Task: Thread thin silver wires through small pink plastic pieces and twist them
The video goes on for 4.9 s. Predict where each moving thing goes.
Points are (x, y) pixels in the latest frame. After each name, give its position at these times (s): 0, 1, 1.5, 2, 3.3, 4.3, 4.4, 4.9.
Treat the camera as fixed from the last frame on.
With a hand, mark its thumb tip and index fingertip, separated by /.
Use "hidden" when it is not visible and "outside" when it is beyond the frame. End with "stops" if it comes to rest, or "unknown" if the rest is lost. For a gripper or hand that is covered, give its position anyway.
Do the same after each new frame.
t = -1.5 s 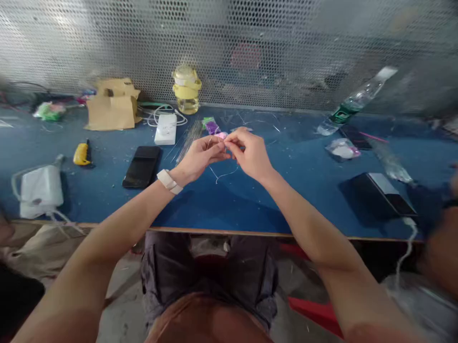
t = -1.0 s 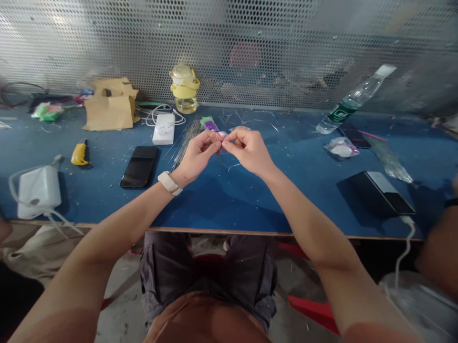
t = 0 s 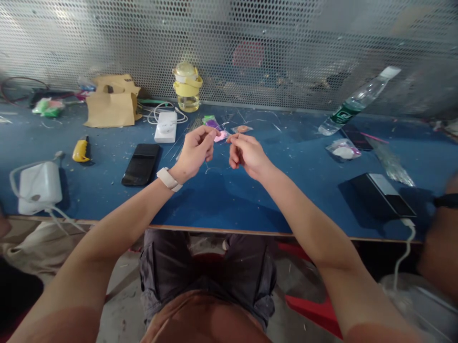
left hand: (219, 128)/(218, 137) (225, 127)/(223, 142) (221, 125)/(221, 136) (219, 129)/(215, 135) (217, 123)/(215, 140) (208, 108)/(211, 133) (207, 108)/(211, 133) (219, 126)/(213, 131)
right hand: (228, 137)/(228, 141) (233, 125)/(235, 135) (230, 125)/(232, 137) (229, 127)/(230, 138) (230, 129)/(229, 138) (229, 129)/(221, 142) (228, 130)/(223, 140) (225, 134)/(224, 140)

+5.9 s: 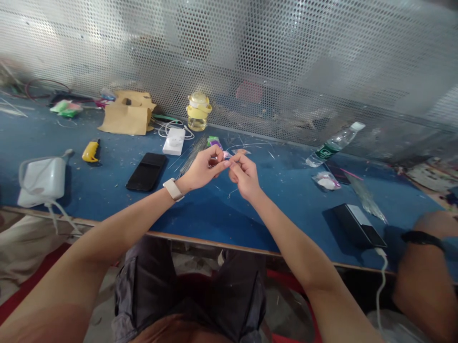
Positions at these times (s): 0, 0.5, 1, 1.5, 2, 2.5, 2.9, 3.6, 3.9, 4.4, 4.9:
left hand: (236, 163)/(216, 163) (226, 157)/(225, 162) (231, 156)/(226, 163) (231, 153)/(227, 161) (229, 154)/(229, 156) (229, 152)/(228, 155) (229, 155)/(228, 157) (226, 156)/(225, 160) (227, 156)/(224, 161) (227, 157)/(223, 161) (223, 148)/(219, 154)
right hand: (229, 158)/(231, 167) (232, 157)/(232, 166) (233, 155)/(231, 161) (233, 156)/(230, 158) (233, 154)/(232, 156) (232, 155)/(232, 155) (233, 152)/(236, 158) (234, 157)/(231, 156) (230, 159)/(230, 156) (225, 165)/(229, 162) (224, 165)/(222, 156)

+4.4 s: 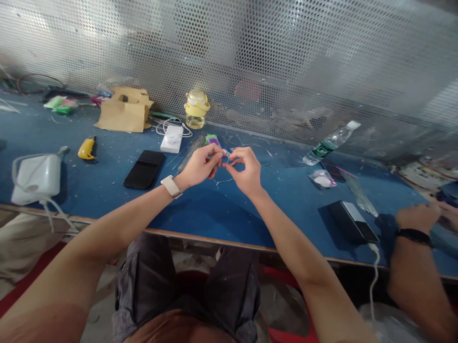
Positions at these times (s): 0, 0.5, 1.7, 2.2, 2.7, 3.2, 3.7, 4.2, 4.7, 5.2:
thin silver wire: (227, 154) (226, 148) (221, 153) (220, 151) (219, 156) (224, 153) (222, 153) (224, 156) (222, 155) (231, 166)
left hand: (226, 154)/(221, 158) (221, 145)/(217, 152) (223, 150)/(218, 154) (216, 146)/(215, 151) (220, 148)/(217, 153) (219, 150)/(218, 154) (216, 147)/(216, 152) (219, 151)/(219, 155) stops
right hand: (223, 163)/(228, 160) (222, 162)/(220, 153) (217, 170)/(219, 164) (224, 164)/(221, 160) (220, 167)/(219, 169) (224, 171)/(229, 169) (226, 159)/(220, 159) (223, 161)/(228, 151) (225, 159)/(221, 159) (224, 156)/(223, 158)

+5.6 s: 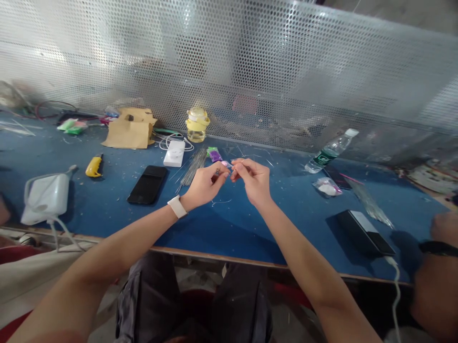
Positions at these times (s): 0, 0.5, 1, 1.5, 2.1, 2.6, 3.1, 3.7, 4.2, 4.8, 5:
thin silver wire: (231, 167) (226, 166) (232, 160) (225, 167) (225, 171) (219, 174) (230, 157) (229, 160) (227, 166) (225, 170) (226, 170)
left hand: (226, 174)/(226, 179) (225, 173)/(227, 176) (222, 169)/(223, 173) (223, 169)/(223, 173) (222, 168)/(223, 173) (213, 156)/(213, 162) (215, 161)/(214, 166) (223, 168)/(223, 173) stops
right hand: (234, 163)/(230, 164) (224, 173)/(226, 176) (232, 165)/(241, 164) (229, 175)/(222, 178) (221, 180)/(224, 177) (211, 194)/(212, 187) (242, 171)/(227, 158) (226, 175)/(222, 162) (224, 178)/(225, 182) (220, 182)/(222, 179) (220, 179)/(221, 178)

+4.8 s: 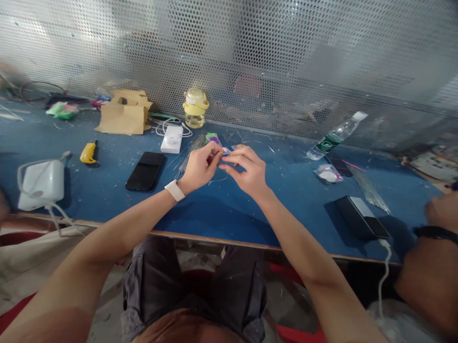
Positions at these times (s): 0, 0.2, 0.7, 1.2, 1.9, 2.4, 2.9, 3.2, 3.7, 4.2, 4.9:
thin silver wire: (225, 154) (225, 155) (225, 156) (232, 151) (225, 148) (232, 145) (233, 145) (233, 145) (229, 149) (230, 148) (231, 146)
left hand: (221, 152)/(221, 158) (221, 152)/(221, 157) (220, 149)/(219, 155) (221, 152)/(221, 158) (211, 147)/(213, 152) (227, 148)/(221, 155) (226, 146)/(224, 154) (226, 145)/(225, 154) (228, 149)/(218, 158) (231, 152)/(221, 158) (229, 156)/(223, 161)
right hand: (219, 167)/(222, 164) (219, 164)/(220, 163) (223, 157)/(219, 164) (259, 134)/(235, 143) (219, 156)/(226, 158) (230, 157)/(227, 151) (234, 153)/(225, 153) (231, 153)/(225, 155) (227, 152)/(226, 159) (228, 152)/(227, 160) (230, 153)/(227, 159)

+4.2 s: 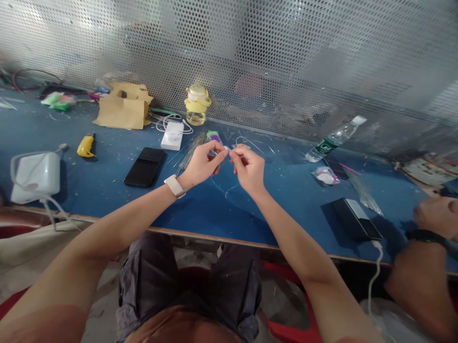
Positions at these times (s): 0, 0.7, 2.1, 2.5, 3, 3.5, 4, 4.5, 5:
thin silver wire: (233, 147) (234, 144) (231, 152) (229, 155) (228, 159) (225, 159) (218, 159) (228, 152) (235, 149)
left hand: (233, 151)/(223, 156) (231, 155)/(224, 159) (229, 157)/(224, 162) (227, 158)/(222, 163) (227, 158)/(223, 163) (224, 155)/(220, 160) (219, 148)/(218, 152) (219, 148)/(220, 154) (226, 154)/(227, 157)
right hand: (230, 151)/(229, 158) (233, 152)/(228, 158) (235, 155)/(228, 155) (230, 157)/(226, 158) (222, 160)/(228, 162) (216, 170)/(227, 172) (215, 174)/(213, 173) (226, 160)/(235, 159) (250, 144)/(244, 144)

